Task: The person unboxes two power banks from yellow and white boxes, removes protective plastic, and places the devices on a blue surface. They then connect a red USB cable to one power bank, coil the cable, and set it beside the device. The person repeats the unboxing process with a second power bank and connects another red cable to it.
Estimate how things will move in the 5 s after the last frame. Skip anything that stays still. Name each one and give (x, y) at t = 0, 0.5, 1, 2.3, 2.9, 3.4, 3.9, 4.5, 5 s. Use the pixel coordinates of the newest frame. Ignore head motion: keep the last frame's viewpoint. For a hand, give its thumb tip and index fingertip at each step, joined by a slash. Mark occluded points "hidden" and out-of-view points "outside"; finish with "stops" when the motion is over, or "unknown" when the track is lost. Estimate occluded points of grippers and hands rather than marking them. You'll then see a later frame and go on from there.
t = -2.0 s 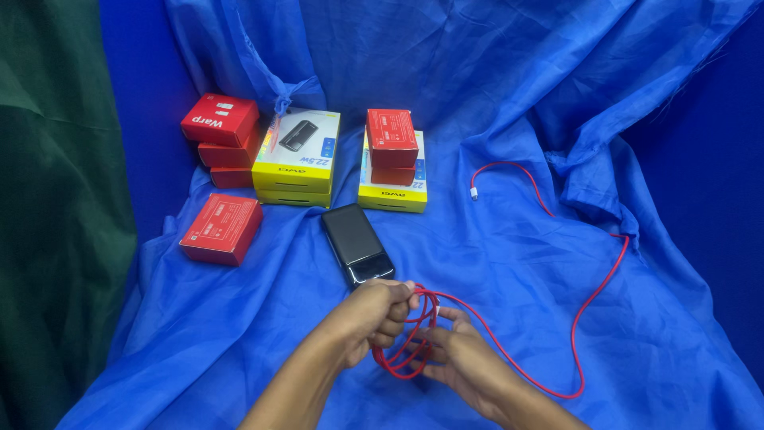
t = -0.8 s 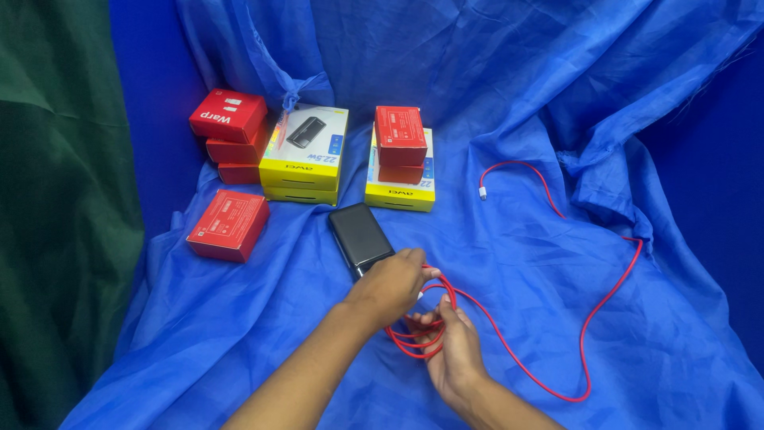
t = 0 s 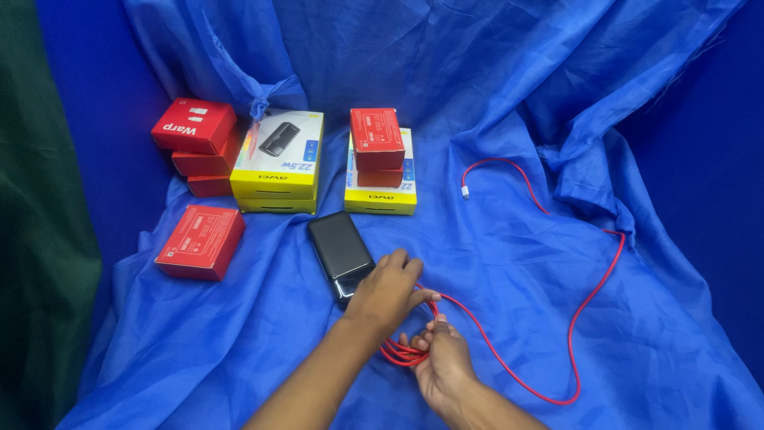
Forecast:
coiled red USB cable: (413, 332) (404, 317) (402, 319) (391, 321) (419, 264) (380, 304) (375, 317) (375, 311) (368, 302)
black power bank with glossy display: (343, 253) (343, 253) (343, 253) (344, 242) (318, 212) (350, 208) (383, 231) (370, 233) (368, 234)
left hand: (433, 295)/(414, 275) (389, 297)/(395, 321) (357, 304)/(379, 321) (384, 249)/(314, 247) (339, 199)/(316, 220) (381, 228)/(332, 185) (404, 258)/(356, 197) (393, 253)/(345, 213) (367, 234)/(357, 239)
right hand: (440, 319)/(428, 325) (444, 314)/(431, 323) (435, 311)/(419, 321) (383, 327)/(381, 317) (452, 242)/(439, 271) (389, 240)/(392, 273) (385, 263)/(368, 272) (404, 210)/(369, 229) (377, 219)/(365, 235)

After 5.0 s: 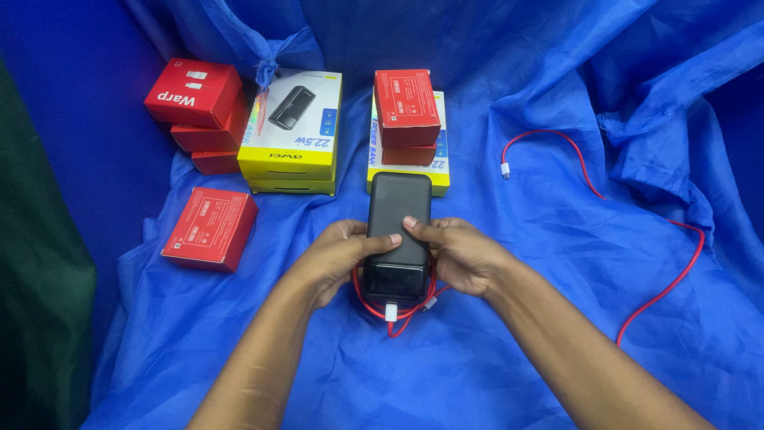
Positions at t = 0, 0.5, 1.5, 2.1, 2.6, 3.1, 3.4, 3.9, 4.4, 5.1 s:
left hand: (397, 238)/(385, 238) (385, 239)/(375, 247) (384, 246)/(355, 256) (360, 249)/(345, 229) (394, 348)/(369, 287) (402, 348)/(376, 284) (396, 350)/(367, 284) (388, 360)/(347, 291) (382, 354)/(342, 290) (300, 161)/(241, 145)
right hand: (409, 219)/(395, 235) (393, 220)/(384, 236) (389, 234)/(419, 255) (428, 237)/(436, 239) (458, 337)/(458, 290) (463, 341)/(465, 288) (461, 342)/(461, 290) (457, 353)/(455, 297) (456, 345)/(459, 294) (348, 184)/(363, 159)

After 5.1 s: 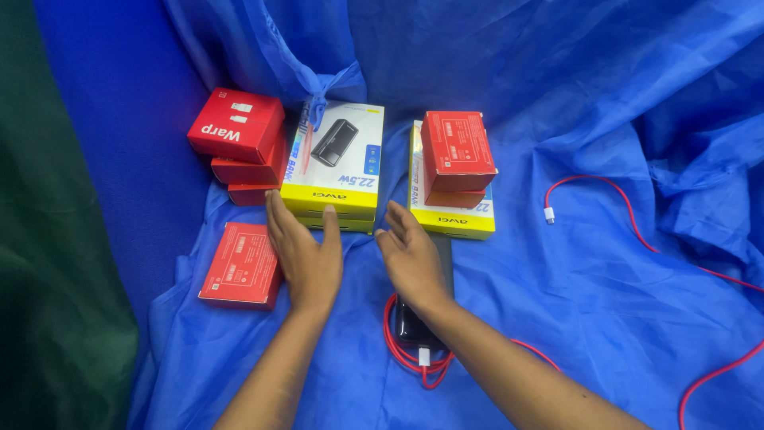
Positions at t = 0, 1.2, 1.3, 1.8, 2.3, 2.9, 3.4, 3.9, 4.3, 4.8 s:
yellow and white power bank box: (334, 155) (400, 307) (414, 315) (426, 323) (423, 338) (427, 343) (425, 343) (420, 345) (444, 347) (479, 336)
left hand: (331, 209)/(271, 190) (368, 284)/(371, 268) (376, 296)/(379, 274) (405, 330)/(387, 298) (392, 333)/(388, 306) (397, 336)/(396, 309) (382, 334)/(408, 314) (369, 333)/(396, 310) (398, 339)/(390, 296) (471, 338)/(433, 278)
right hand: (380, 232)/(393, 203) (488, 335)/(468, 313) (514, 357)/(480, 330) (516, 401)/(476, 385) (511, 407)/(485, 395) (508, 404)/(487, 397) (540, 405)/(501, 385) (535, 409)/(506, 381) (523, 401)/(505, 380) (555, 392)/(512, 368)

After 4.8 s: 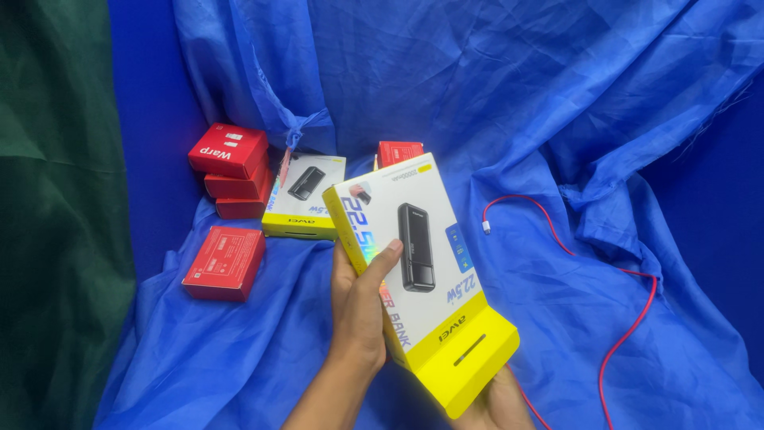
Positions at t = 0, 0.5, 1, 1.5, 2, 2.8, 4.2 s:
yellow and white power bank box: (414, 272) (410, 268) (414, 264) (312, 236) (317, 262) (307, 220) (422, 243)
black power bank with label: hidden hidden (487, 383) (462, 323) (464, 317) (456, 310) (435, 324)
left hand: (396, 246)/(377, 220) (390, 241)/(374, 218) (421, 299)/(402, 269) (289, 250)/(309, 241) (275, 268)/(309, 260) (292, 239)/(321, 228) (374, 251)/(404, 255)
right hand: (484, 335)/(452, 323) (494, 341)/(468, 331) (502, 333)/(475, 321) (493, 332)/(474, 333) (498, 336)/(479, 334) (480, 338)/(467, 330) (426, 300)/(421, 282)

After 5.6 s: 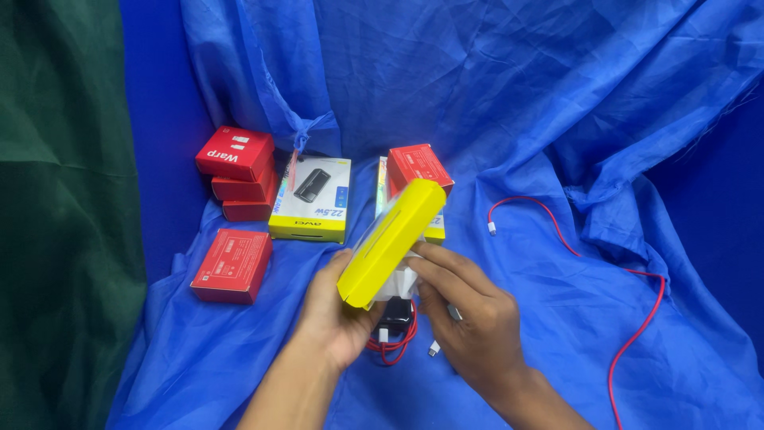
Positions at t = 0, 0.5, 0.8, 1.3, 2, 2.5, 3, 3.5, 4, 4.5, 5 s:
yellow and white power bank box: (390, 245) (405, 256) (408, 254) (393, 242) (419, 245) (421, 257) (409, 267) (421, 251) (434, 245) (436, 246) (431, 266)
left hand: (350, 251)/(367, 249) (384, 259)/(362, 243) (395, 274)/(367, 236) (363, 226)/(374, 232) (382, 204)/(388, 213) (372, 219)/(372, 210) (337, 229)/(330, 209) (359, 210)/(343, 197) (387, 214)/(394, 172) (384, 214)/(406, 184) (386, 197)/(405, 172)
right hand: (420, 279)/(415, 259) (416, 284)/(419, 291) (412, 277)/(417, 287) (424, 241)/(426, 222) (476, 224)/(483, 191) (479, 228)/(474, 208) (459, 273)/(457, 258) (461, 258)/(468, 238) (483, 250)/(479, 235) (496, 249)/(507, 229) (495, 213)/(495, 184)

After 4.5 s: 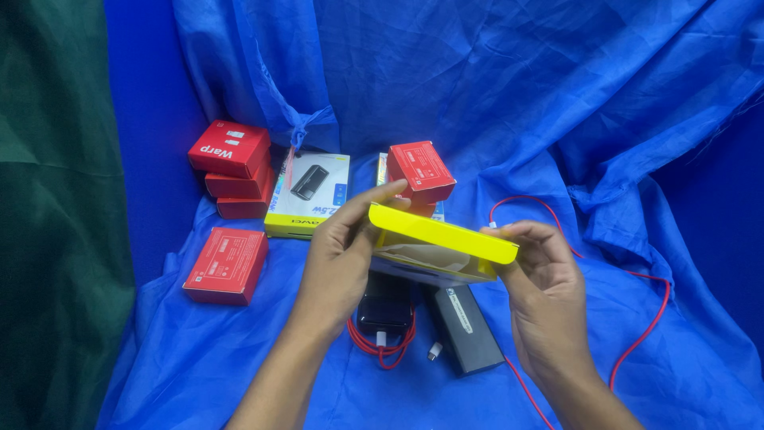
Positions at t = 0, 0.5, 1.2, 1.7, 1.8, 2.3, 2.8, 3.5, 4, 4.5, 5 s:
yellow and white power bank box: (437, 248) (432, 270) (417, 307) (411, 341) (410, 342) (410, 345) (404, 380) (396, 381) stops
left hand: (383, 216)/(407, 184) (386, 197)/(405, 171) (402, 228)/(412, 214) (386, 281)/(392, 275) (385, 284)/(391, 279) (402, 304)/(392, 280) (394, 334)/(394, 327) (397, 351)/(403, 322) (390, 332)/(399, 318) (365, 311)/(376, 319) (365, 305)/(371, 329)
right hand: (499, 252)/(510, 231) (498, 215)/(499, 185) (479, 250)/(467, 229) (468, 299)/(457, 280) (467, 302)/(457, 282) (449, 331)/(454, 288) (440, 364)/(444, 330) (417, 367)/(412, 323) (424, 344)/(414, 320) (446, 322)/(423, 320) (450, 316)/(418, 321)

